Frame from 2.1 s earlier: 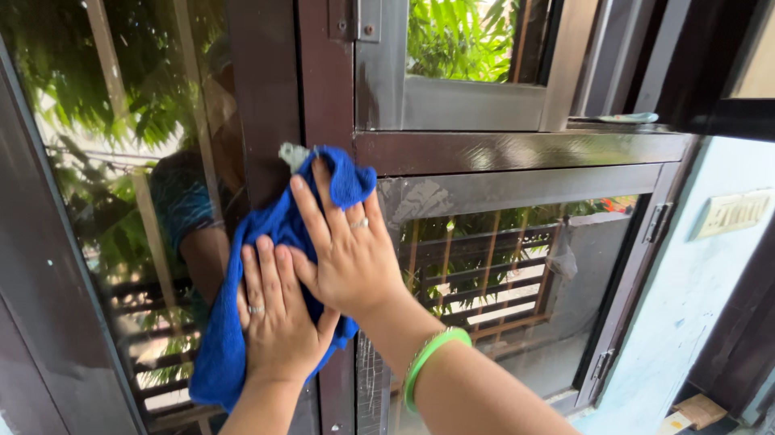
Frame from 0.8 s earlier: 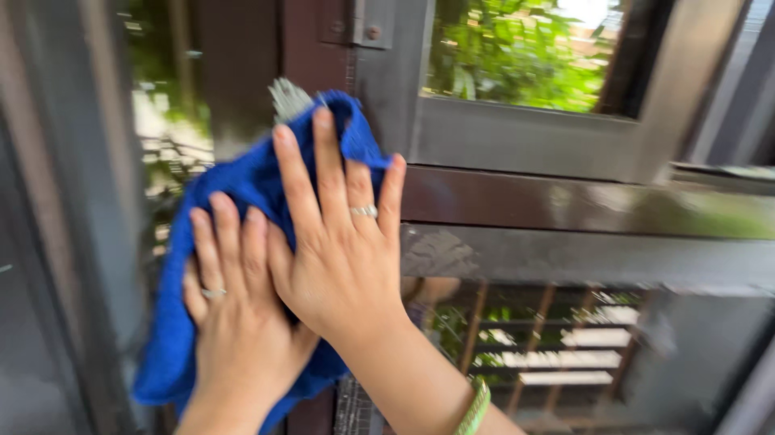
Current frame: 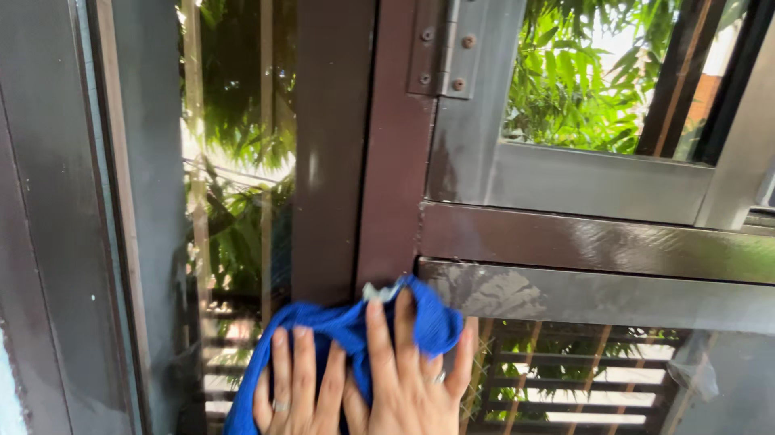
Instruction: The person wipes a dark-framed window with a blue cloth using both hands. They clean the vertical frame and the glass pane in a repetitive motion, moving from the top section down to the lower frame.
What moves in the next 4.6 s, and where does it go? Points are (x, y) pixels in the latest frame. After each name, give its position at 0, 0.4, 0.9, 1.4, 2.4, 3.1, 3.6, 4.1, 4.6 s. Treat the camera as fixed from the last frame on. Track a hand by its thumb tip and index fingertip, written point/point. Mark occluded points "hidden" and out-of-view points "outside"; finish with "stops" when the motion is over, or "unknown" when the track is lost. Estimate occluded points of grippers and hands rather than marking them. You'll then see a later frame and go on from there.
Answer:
blue cleaning cloth: (345, 375) (312, 238) (251, 360) (168, 347) (144, 326) (122, 277) (130, 236) (80, 173) (142, 108)
left hand: (341, 369)/(334, 331) (363, 253)/(327, 164) (265, 363)/(242, 311) (226, 347)/(158, 312) (217, 322)/(153, 241) (244, 265)/(207, 203) (200, 221)/(151, 116) (176, 139)/(78, 26) (201, 63)/outside
right hand: (343, 372)/(381, 301) (332, 208)/(388, 124) (250, 346)/(292, 276) (168, 333)/(149, 274) (187, 310)/(176, 225) (170, 258)/(199, 183) (188, 195)/(210, 160) (35, 98)/(93, 10) outside

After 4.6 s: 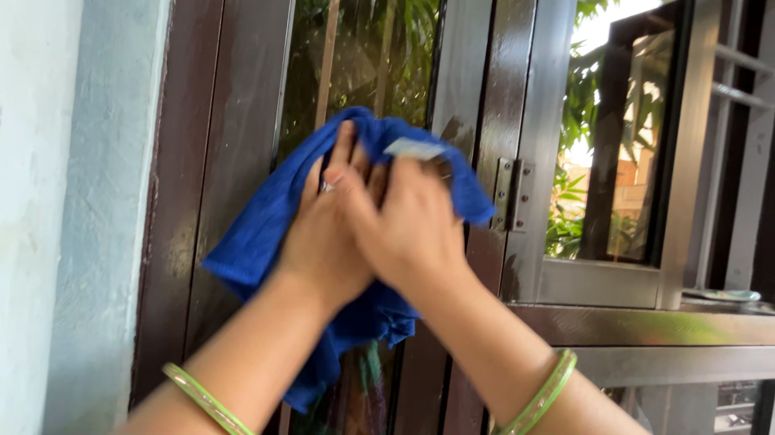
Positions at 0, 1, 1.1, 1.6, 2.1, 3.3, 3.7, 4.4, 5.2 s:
blue cleaning cloth: (349, 242) (351, 129) (355, 113) (378, 58) (382, 127) (385, 296) (381, 328) (349, 432) outside
left hand: (380, 208)/(377, 143) (406, 107)/(388, 9) (408, 95)/outside (421, 53)/outside (421, 127)/(412, 31) (390, 291)/(382, 218) (384, 324)/(378, 247) (363, 418)/(344, 347) outside/(324, 416)
right hand: (338, 175)/(392, 141) (347, 53)/outside (356, 40)/outside outside (394, 75)/(458, 16) (372, 276)/(421, 210) (367, 309)/(413, 243) (343, 415)/(387, 344) outside/(371, 411)

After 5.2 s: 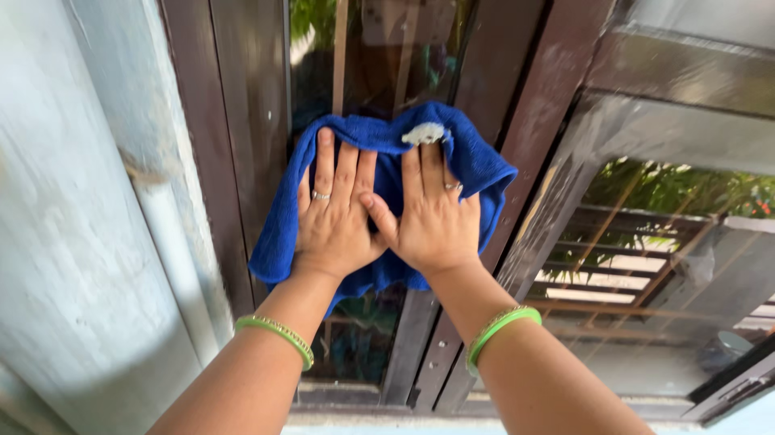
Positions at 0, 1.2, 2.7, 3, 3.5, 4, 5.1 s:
blue cleaning cloth: (378, 205) (359, 284) (274, 87) (250, 14) outside (242, 55) outside
left hand: (380, 201)/(365, 139) (360, 282)/(352, 241) (277, 52)/outside (278, 42)/outside outside (288, 136)/(226, 68) outside
right hand: (365, 198)/(413, 141) (345, 286)/(373, 243) (275, 38)/outside outside outside outside outside

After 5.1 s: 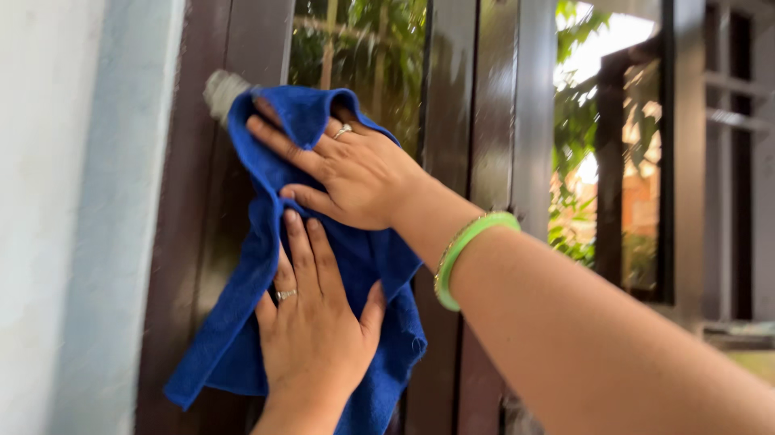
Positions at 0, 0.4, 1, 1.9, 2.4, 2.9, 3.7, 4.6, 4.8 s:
blue cleaning cloth: (317, 254) (363, 197) (390, 165) (418, 262) (410, 390) outside (538, 411) (613, 369) (635, 367)
left hand: (377, 286)/(307, 223) (412, 218)/(365, 129) (420, 147)/(424, 96) (447, 251)/(436, 197) (434, 389)/(422, 318) outside/(459, 392) (594, 433)/(565, 356) (644, 378)/(630, 308) (667, 378)/(650, 307)
right hand: (284, 195)/(252, 121) (366, 99)/(398, 35) (432, 108)/(481, 63) (449, 208)/(490, 159) (442, 334)/(468, 277) (486, 392)/(514, 331) (596, 367)/(658, 329) (632, 322)/(676, 281) (655, 322)/(699, 280)

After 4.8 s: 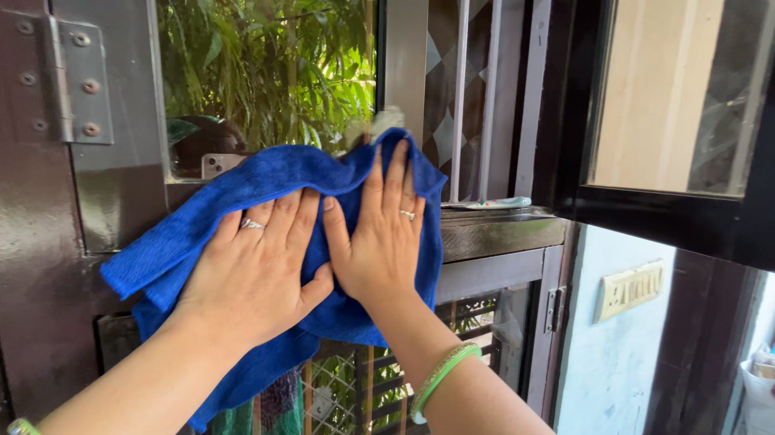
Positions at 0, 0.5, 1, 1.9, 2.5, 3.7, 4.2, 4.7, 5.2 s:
blue cleaning cloth: (288, 260) (340, 237) (250, 123) (248, 34) (262, 143) (330, 90) (329, 126) (323, 131) (321, 157)
left hand: (327, 267)/(308, 184) (373, 247)/(359, 168) (268, 130)/(258, 15) (273, 19)/outside (269, 155)/(255, 72) (348, 98)/(336, 11) (354, 140)/(323, 37) (350, 144)/(321, 51) (337, 166)/(325, 90)
right hand: (329, 204)/(382, 148) (376, 186)/(404, 141) (287, 61)/(337, 8) outside (286, 86)/(308, 25) (357, 24)/outside (356, 74)/(405, 24) (355, 85)/(402, 37) (353, 104)/(395, 58)

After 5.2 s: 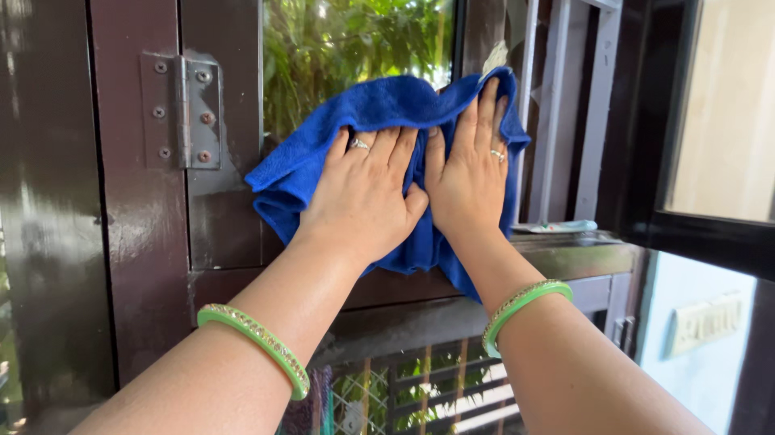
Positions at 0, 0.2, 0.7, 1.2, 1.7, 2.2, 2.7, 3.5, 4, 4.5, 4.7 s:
blue cleaning cloth: (400, 179) (391, 201) (303, 250) (310, 291) (398, 295) (404, 339) (260, 387) outside outside outside outside
left hand: (417, 189)/(410, 116) (409, 214)/(400, 150) (328, 266)/(315, 193) (345, 312)/(294, 250) (432, 317)/(404, 263) (425, 361)/(429, 295) (273, 409)/(264, 335) outside outside outside outside
right hand: (432, 129)/(475, 84) (418, 162)/(459, 111) (338, 216)/(368, 165) (328, 276)/(343, 197) (426, 277)/(448, 215) (462, 279)/(512, 257) (305, 315)/(374, 273) outside/(226, 363) outside outside outside

